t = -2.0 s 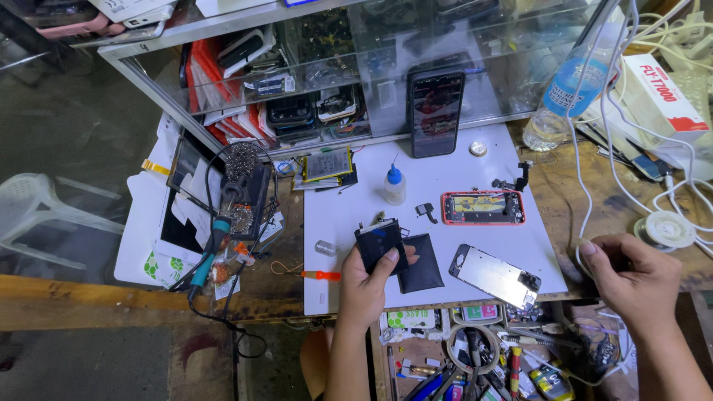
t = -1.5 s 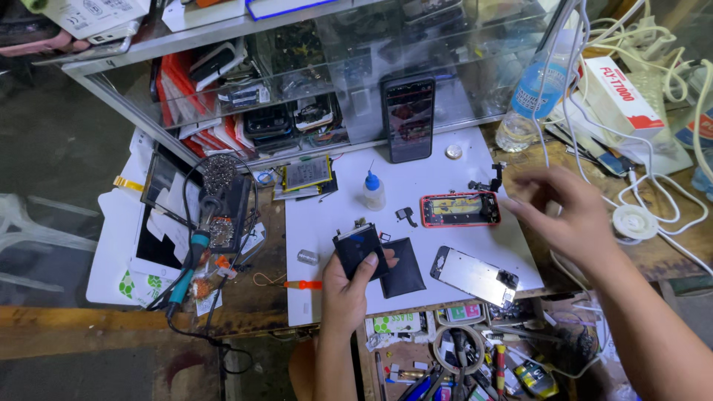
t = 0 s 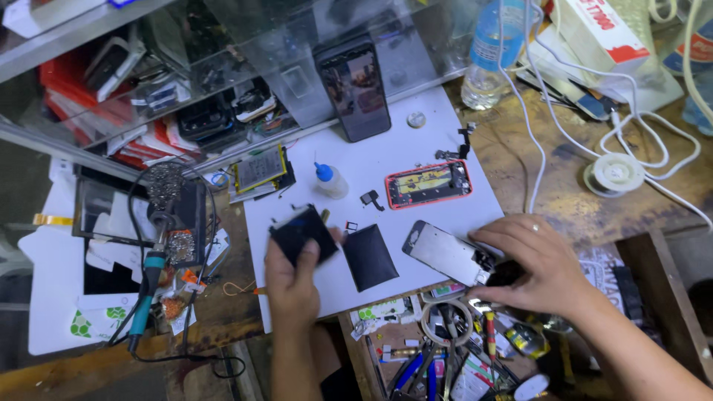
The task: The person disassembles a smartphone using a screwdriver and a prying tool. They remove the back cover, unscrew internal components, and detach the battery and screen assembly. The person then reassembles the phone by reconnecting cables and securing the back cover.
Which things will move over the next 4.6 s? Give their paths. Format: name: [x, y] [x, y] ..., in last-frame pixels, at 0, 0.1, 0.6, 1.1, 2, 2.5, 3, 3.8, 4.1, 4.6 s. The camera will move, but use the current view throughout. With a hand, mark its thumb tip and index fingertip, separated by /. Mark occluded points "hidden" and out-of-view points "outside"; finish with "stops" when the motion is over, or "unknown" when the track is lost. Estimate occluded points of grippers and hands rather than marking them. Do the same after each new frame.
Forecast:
black phone battery with orange sticker: [303, 235] [284, 218] [263, 165] [266, 170] stops
black phone battery: [369, 257] [369, 257] [369, 257] [369, 266] [231, 274] [233, 288] stops
orange screwdriver with yellow cap: [261, 291] [261, 291] [261, 291] [261, 291] [261, 291] [275, 331] [230, 337] [323, 318] [332, 319] [344, 318]
left hand: [311, 244]/[306, 222] [290, 221]/[281, 205] [283, 196]/[266, 172] [386, 303]/[368, 267] [219, 257]/[212, 250] [300, 336]/[277, 303] [217, 354]/[211, 363] [321, 333]/[315, 312] [330, 334]/[324, 314] [340, 333]/[334, 314]
right hand: [473, 294]/[477, 236] [474, 298]/[476, 235] [479, 280]/[470, 235] [473, 276]/[467, 234] [472, 277]/[470, 227] [475, 284]/[476, 228] [473, 273]/[477, 224] [476, 269]/[479, 226] [476, 268]/[479, 226] [472, 283]/[477, 230]

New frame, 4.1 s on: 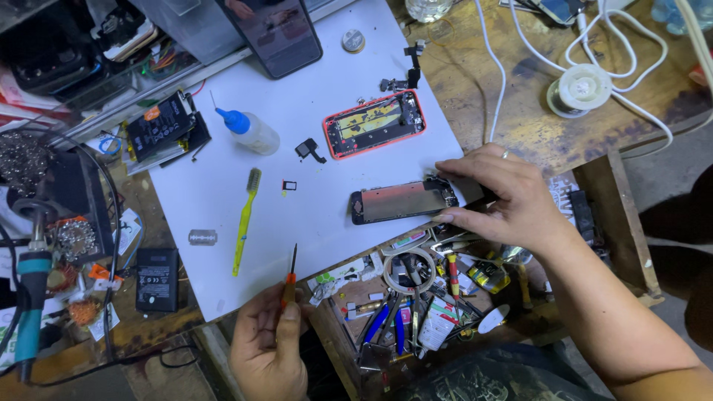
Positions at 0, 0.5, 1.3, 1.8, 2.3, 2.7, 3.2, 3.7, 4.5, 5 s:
phone screen assembly with metal backplate: [402, 202] [398, 205] [394, 207] [395, 203] [395, 204] [395, 205] [398, 202] [399, 203] [398, 205] [399, 216]
orange screwdriver with yellow cap: [289, 294] [304, 289] [338, 307] [441, 199] [452, 187] [472, 195] [482, 191] [487, 185] [431, 198] [321, 257]
left hand: [289, 308]/[279, 286] [302, 304]/[292, 283] [355, 302]/[341, 288] [437, 223]/[407, 219] [442, 217]/[421, 205] [465, 224]/[455, 209] [464, 222]/[445, 211] [464, 221]/[447, 203] [433, 212]/[395, 206] [344, 256]/[279, 261]
right hand: [444, 215]/[445, 166] [440, 233]/[443, 172] [436, 234]/[430, 177] [439, 231]/[433, 174] [440, 230]/[433, 176] [450, 236]/[433, 176] [443, 232]/[435, 175] [444, 233]/[437, 177] [446, 228]/[444, 206] [442, 205]/[453, 195]

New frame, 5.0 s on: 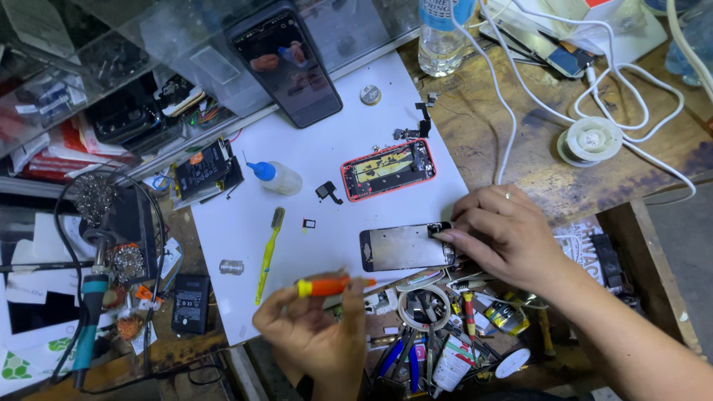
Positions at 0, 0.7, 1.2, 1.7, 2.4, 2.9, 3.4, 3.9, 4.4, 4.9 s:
phone screen assembly with metal backplate: [407, 247] [397, 246] [401, 235] [402, 228] [399, 230] [396, 232] [398, 230] stops
orange screwdriver with yellow cap: [328, 286] [324, 342] [332, 334] [352, 327] [361, 322] [365, 310] [371, 293] [372, 291] [368, 299] [368, 297]
left hand: [354, 283]/[294, 286] [344, 341]/[295, 339] [349, 333]/[307, 329] [362, 324]/[350, 323] [377, 310]/[360, 296] [378, 302]/[362, 293] [378, 304]/[365, 293] [379, 302]/[364, 288] [377, 297]/[362, 284] [376, 297]/[363, 287]
right hand: [447, 238]/[458, 229] [399, 225]/[391, 202] [440, 285]/[413, 254] [406, 285]/[384, 247] [403, 284]/[387, 251] [402, 287]/[390, 252] [402, 288]/[388, 252] [406, 289]/[389, 254] stops

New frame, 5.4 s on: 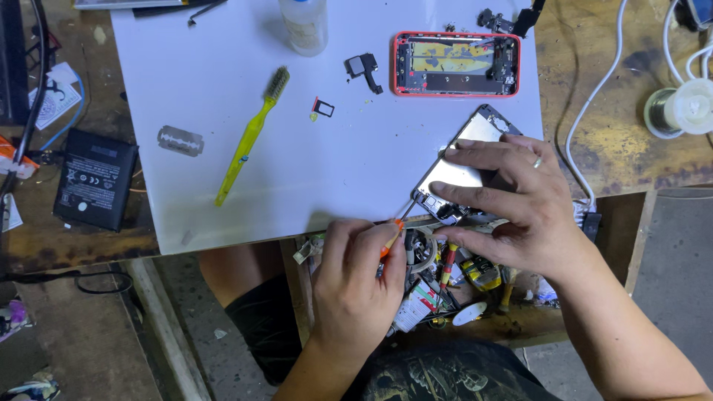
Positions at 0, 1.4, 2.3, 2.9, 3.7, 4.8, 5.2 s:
phone screen assembly with metal backplate: [465, 164] [545, 172] [558, 175] [578, 167] [576, 181] [535, 194] [544, 201]
orange screwdriver with yellow cap: [391, 238] [346, 254] [342, 253] [346, 253] [350, 250] [349, 290] [372, 308]
left hand: [400, 239]/[392, 225] [351, 238]/[347, 232] [349, 238]/[350, 228] [355, 239]/[353, 231] [332, 233]/[332, 227] [366, 286]/[356, 268] [380, 317]/[375, 301]
right hand: [443, 238]/[440, 192] [565, 232]/[537, 174] [589, 241]/[548, 178] [592, 228]/[557, 166] [601, 252]/[558, 188] [551, 254]/[525, 191] [559, 271]/[519, 189]

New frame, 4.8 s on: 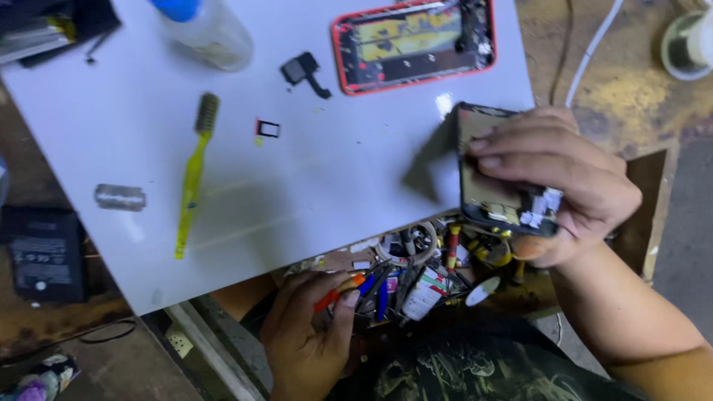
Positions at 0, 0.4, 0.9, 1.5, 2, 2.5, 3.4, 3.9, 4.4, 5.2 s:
phone screen assembly with metal backplate: [504, 169] [507, 183] [534, 173] [502, 177] [497, 159] [512, 156] [520, 173] [465, 174] [451, 174] [439, 167]
orange screwdriver with yellow cap: [338, 293] [373, 304] [351, 332] stops
slim gold precision screwdriver: hidden hidden hidden hidden hidden hidden [375, 322] [385, 284] [366, 279] [348, 263]
left hand: [353, 288]/[338, 272] [377, 311]/[370, 297] [507, 346]/[498, 316] [335, 309]/[323, 285] [372, 337]/[364, 338] [374, 343]/[372, 331] [362, 335]/[368, 318] [383, 294]/[373, 266] [368, 287]/[360, 257] [362, 260]/[347, 238]
right hand: [526, 240]/[496, 165] [528, 268]/[483, 168] [594, 242]/[503, 156] [539, 241]/[478, 156] [544, 223]/[477, 136] [543, 225]/[488, 146] [525, 256]/[491, 167] [445, 258]/[447, 179] [424, 256]/[433, 189] [418, 241]/[418, 197]

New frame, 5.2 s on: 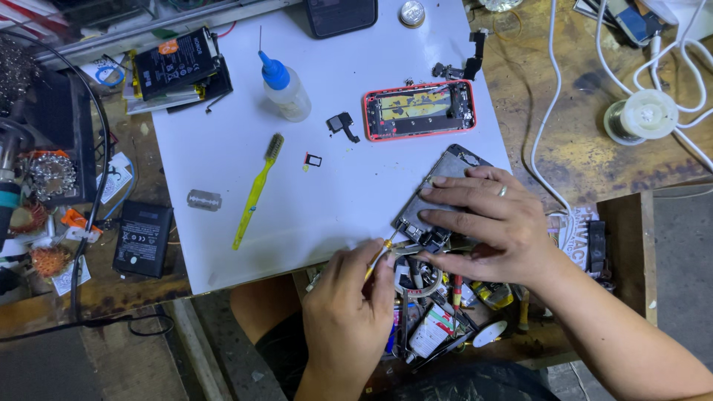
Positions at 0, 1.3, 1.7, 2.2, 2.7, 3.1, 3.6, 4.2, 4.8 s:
slim gold precision screwdriver: [375, 262] [371, 267] [370, 265] [369, 264] [369, 263] [367, 264] [364, 263] [362, 199] hidden
left hand: [386, 261]/[376, 243] [384, 260]/[370, 246] [380, 259]/[369, 254] [381, 251]/[373, 244] [382, 255]/[371, 242] [381, 254]/[372, 241] [379, 251]/[368, 246] [358, 218]/[357, 195] [366, 224]/[372, 172]

